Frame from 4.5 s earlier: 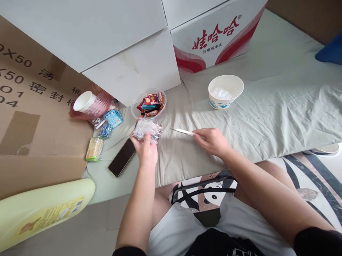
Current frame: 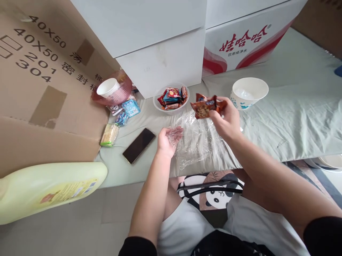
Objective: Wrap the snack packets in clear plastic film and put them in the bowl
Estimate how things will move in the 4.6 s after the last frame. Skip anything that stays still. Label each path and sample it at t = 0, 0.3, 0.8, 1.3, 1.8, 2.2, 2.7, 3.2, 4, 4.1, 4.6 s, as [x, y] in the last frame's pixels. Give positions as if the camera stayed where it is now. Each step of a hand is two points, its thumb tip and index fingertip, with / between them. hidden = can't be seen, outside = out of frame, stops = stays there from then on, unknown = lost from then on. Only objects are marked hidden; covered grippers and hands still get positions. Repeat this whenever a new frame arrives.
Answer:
red-brown snack packets: [208, 107] [169, 97] stops
clear plastic film: [195, 142] [197, 143] [197, 138] [197, 132] [197, 125] [199, 125] [197, 125] [198, 133] [193, 137] [195, 137] [190, 134]
left hand: [171, 129]/[171, 130] [172, 129]/[171, 131] [177, 127]/[175, 129] [186, 141]/[184, 137] [182, 141]/[185, 143] [180, 147]/[183, 140] [168, 129]/[162, 131] [166, 128]/[163, 134] [173, 133]/[170, 130] [184, 137]/[184, 136] [216, 168]/[216, 147]
right hand: [210, 111]/[209, 103] [183, 104]/[185, 92] [202, 148]/[196, 139] [207, 144]/[202, 137] [204, 152]/[199, 141] [224, 131]/[222, 129] [231, 120]/[231, 125] [227, 122]/[228, 117] [214, 138]/[209, 136] [208, 141]/[205, 142] [212, 137]/[209, 137]

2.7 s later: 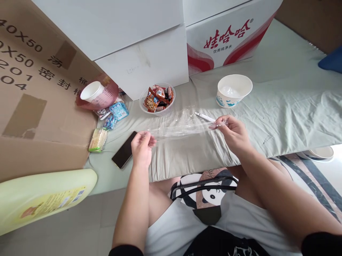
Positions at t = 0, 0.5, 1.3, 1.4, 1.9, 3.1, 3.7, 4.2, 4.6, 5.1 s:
clear plastic film: [182, 127] [184, 135] [180, 139] [183, 138] [178, 136] [189, 139] [189, 141] [189, 136] [189, 133] [185, 130]
left hand: [153, 133]/[148, 135] [152, 132]/[150, 138] [160, 136]/[157, 133] [171, 140]/[172, 139] [204, 169]/[204, 148] [173, 136]/[177, 140] [174, 137]/[174, 131] [179, 137]/[179, 132] [189, 154]/[192, 146] [181, 142]/[186, 144]
right hand: [214, 121]/[216, 125] [212, 122]/[214, 117] [200, 139]/[196, 137] [196, 142]/[194, 143] [200, 138]/[197, 138] [200, 132]/[202, 136] [200, 136]/[197, 125] [196, 139]/[192, 138] [195, 139]/[192, 134] [195, 148]/[189, 140]

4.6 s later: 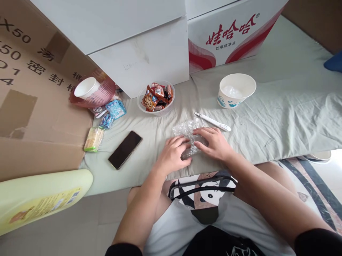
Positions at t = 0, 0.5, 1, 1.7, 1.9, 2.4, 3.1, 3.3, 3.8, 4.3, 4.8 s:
clear plastic film: [188, 134] [185, 131] [186, 131] [186, 137] [187, 138] [190, 141] [191, 136] [190, 136] [190, 132] [188, 135] [189, 140]
left hand: [188, 156]/[191, 148] [180, 144]/[185, 145] [180, 142]/[182, 142] [172, 137]/[173, 140] [173, 137]/[173, 139] [178, 137]/[176, 142] [176, 133]/[174, 136] [174, 131]/[172, 134] [178, 135]/[175, 136] [174, 137]/[173, 133] [177, 138]/[178, 128]
right hand: [194, 141]/[192, 135] [194, 150]/[188, 142] [197, 141]/[196, 139] [199, 136]/[197, 126] [201, 136]/[198, 125] [204, 132]/[202, 123] [204, 131]/[206, 123] [203, 133]/[204, 125] [205, 130]/[203, 125] [203, 131]/[201, 124] [199, 141]/[193, 129]

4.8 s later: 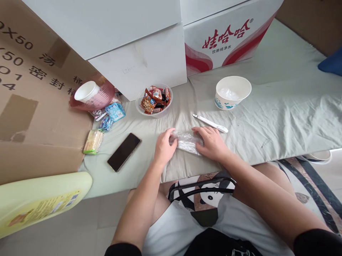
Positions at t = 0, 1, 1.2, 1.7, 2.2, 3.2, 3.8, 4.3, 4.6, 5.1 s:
white utility knife: [211, 123] [211, 123] [211, 123] [211, 123] [211, 123] [211, 123] [211, 123] [211, 123] [203, 123] [200, 128]
clear plastic film: [188, 142] [191, 147] [190, 146] [169, 136] [238, 90] [230, 95] stops
blue snack packets: [115, 112] [115, 112] [115, 112] [115, 112] [115, 112] [115, 112] [113, 110] [121, 120] [148, 132] [176, 129]
clear plastic film: [115, 112] [115, 112] [115, 112] [115, 112] [115, 112] [115, 112] [113, 110] [121, 120] [150, 131] [179, 131]
left hand: [176, 140]/[176, 130] [184, 139]/[182, 139] [183, 138]/[183, 139] [174, 133]/[166, 135] [230, 89]/[236, 88] [119, 121]/[121, 123] [127, 115]/[121, 114] [126, 124]/[118, 119] [134, 131]/[144, 132] [175, 133]/[169, 128]
right hand: [197, 143]/[191, 131] [196, 140]/[194, 140] [196, 139]/[194, 142] [212, 126]/[211, 116] [238, 114]/[239, 112] [210, 128]/[208, 123] [207, 127]/[206, 124] [208, 126]/[206, 124] [202, 128]/[201, 125] [203, 131]/[198, 129]

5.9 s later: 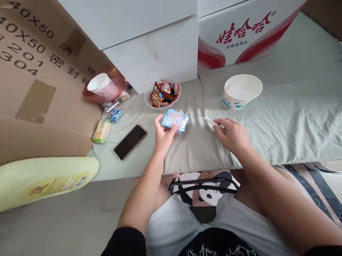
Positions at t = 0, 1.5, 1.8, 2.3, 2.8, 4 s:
blue snack packets: [175, 120] [188, 130] [188, 129] [188, 131] [187, 132] [200, 130]
clear plastic film: [177, 120] [183, 131] [186, 131] [182, 142] [185, 147] [185, 148]
left hand: [179, 125]/[167, 118] [167, 129]/[166, 124] [169, 128]/[170, 129] [178, 155]/[177, 157] [177, 136]/[174, 122] [166, 128]/[164, 129]
right hand: [214, 127]/[211, 124] [217, 126]/[212, 120] [210, 128]/[206, 126] [206, 144]/[200, 146] [198, 140]/[191, 138] [201, 133]/[199, 127]

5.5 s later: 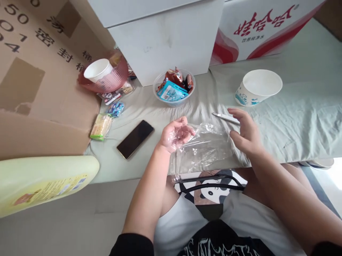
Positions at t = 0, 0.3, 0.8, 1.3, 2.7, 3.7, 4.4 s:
clear plastic film: [202, 148] [199, 148] [199, 150] [206, 141] [204, 130] [214, 142] [211, 152]
left hand: [184, 124]/[181, 126] [185, 123]/[181, 127] [188, 124]/[182, 129] [175, 116]/[171, 118] [176, 117]/[171, 112] [179, 116]/[173, 123] [188, 109]/[190, 119]
right hand: [230, 131]/[226, 112] [219, 138]/[211, 121] [211, 134]/[205, 131] [227, 118]/[225, 124] [237, 119]/[237, 105] [270, 102]/[264, 108] [218, 158]/[219, 156]

